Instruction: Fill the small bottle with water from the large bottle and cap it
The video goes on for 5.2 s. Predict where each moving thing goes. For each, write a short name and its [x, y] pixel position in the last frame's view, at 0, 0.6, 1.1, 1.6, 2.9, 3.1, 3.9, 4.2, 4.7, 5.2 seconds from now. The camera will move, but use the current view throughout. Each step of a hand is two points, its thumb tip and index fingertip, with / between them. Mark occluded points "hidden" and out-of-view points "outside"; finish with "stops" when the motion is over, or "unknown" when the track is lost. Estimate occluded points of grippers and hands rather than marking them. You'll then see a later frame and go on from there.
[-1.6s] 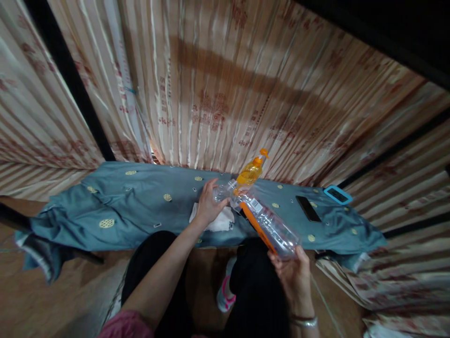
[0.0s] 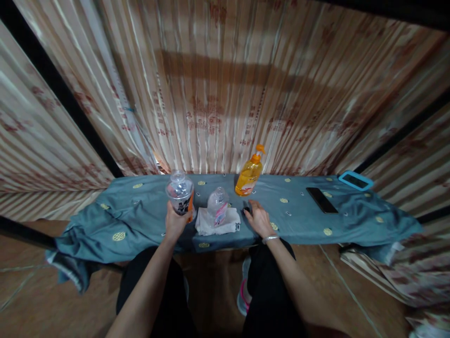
small black cap: [246, 210] [242, 210] [237, 185] [221, 186] [217, 189] stops
left hand: [191, 210]/[178, 204] [191, 212]/[178, 204] [183, 218]/[158, 206] [226, 207]/[210, 186] [225, 206]/[217, 193] [225, 206]/[217, 193] [226, 206]/[217, 193] [226, 206]/[218, 194] [225, 207]/[218, 194] [224, 208]/[214, 192]
right hand: [246, 210]/[246, 201] [237, 216]/[238, 208] [234, 190]/[232, 183] [224, 191]/[217, 186] [218, 194]/[222, 190] [214, 196]/[222, 187] [217, 195]/[222, 188] [216, 196]/[221, 188] [218, 196]/[223, 191] [225, 187]/[226, 194]

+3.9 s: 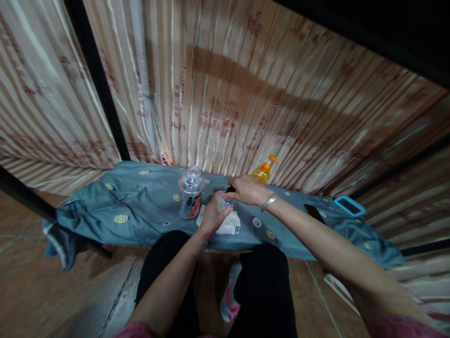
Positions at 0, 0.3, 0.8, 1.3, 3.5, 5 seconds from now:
white cloth: [226, 224] [226, 224] [226, 224] [226, 224] [237, 193] [234, 212]
left hand: [231, 207]/[224, 193] [231, 207]/[225, 194] [231, 208]/[224, 194] [229, 209]/[221, 192] [228, 213]/[227, 194] [225, 214]/[225, 194]
right hand: [226, 194]/[231, 188] [225, 195]/[230, 188] [227, 196]/[232, 192] [233, 188]/[232, 196] [229, 195]/[231, 189] [231, 210]/[223, 206]

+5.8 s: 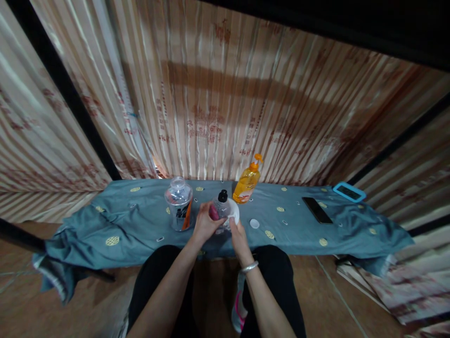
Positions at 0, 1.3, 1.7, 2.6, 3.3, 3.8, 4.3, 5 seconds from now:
large clear bottle with orange and black label: [180, 206] [180, 206] [180, 206] [180, 206] [180, 206] [189, 202] [200, 204] [201, 207]
small clear bottle with pink label: [219, 210] [218, 211] [234, 204] [250, 195] [235, 205] stops
small black cap: [223, 196] [218, 194] [236, 191] [256, 182] stops
white bottle cap: [255, 223] [255, 223] [255, 223] [255, 223] [250, 228] [208, 195] [203, 189] [204, 193]
white cloth: [233, 213] [224, 228] [221, 223] stops
left hand: [224, 219]/[216, 206] [224, 220]/[212, 200] [237, 219]/[226, 196] [214, 219]/[212, 211] [178, 207]/[156, 194] [197, 211]/[179, 193] [202, 215]/[190, 194] [204, 216]/[193, 195]
right hand: [229, 215]/[221, 211] [213, 232]/[223, 209] [229, 220]/[232, 209] [243, 207]/[247, 200] [246, 230]/[244, 225] [204, 202]/[205, 192] [206, 198]/[202, 188] [204, 200]/[212, 194]

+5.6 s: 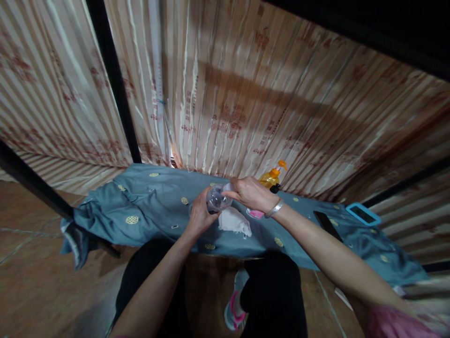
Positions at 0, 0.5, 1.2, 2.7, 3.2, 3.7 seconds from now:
white bottle cap: [228, 188] [223, 182] [227, 182] hidden [222, 180] [216, 176]
white cloth: [234, 222] [230, 220] [236, 189] [211, 185] [231, 211] hidden
left hand: [218, 210]/[210, 188] [217, 207]/[206, 185] [225, 210]/[214, 188] [231, 212]/[222, 193] [225, 209]/[213, 190] [221, 202]/[205, 185]
right hand: [221, 194]/[233, 190] [226, 204]/[228, 201] [238, 181]/[226, 182] [209, 184]/[212, 180] [222, 185]/[222, 182] unknown

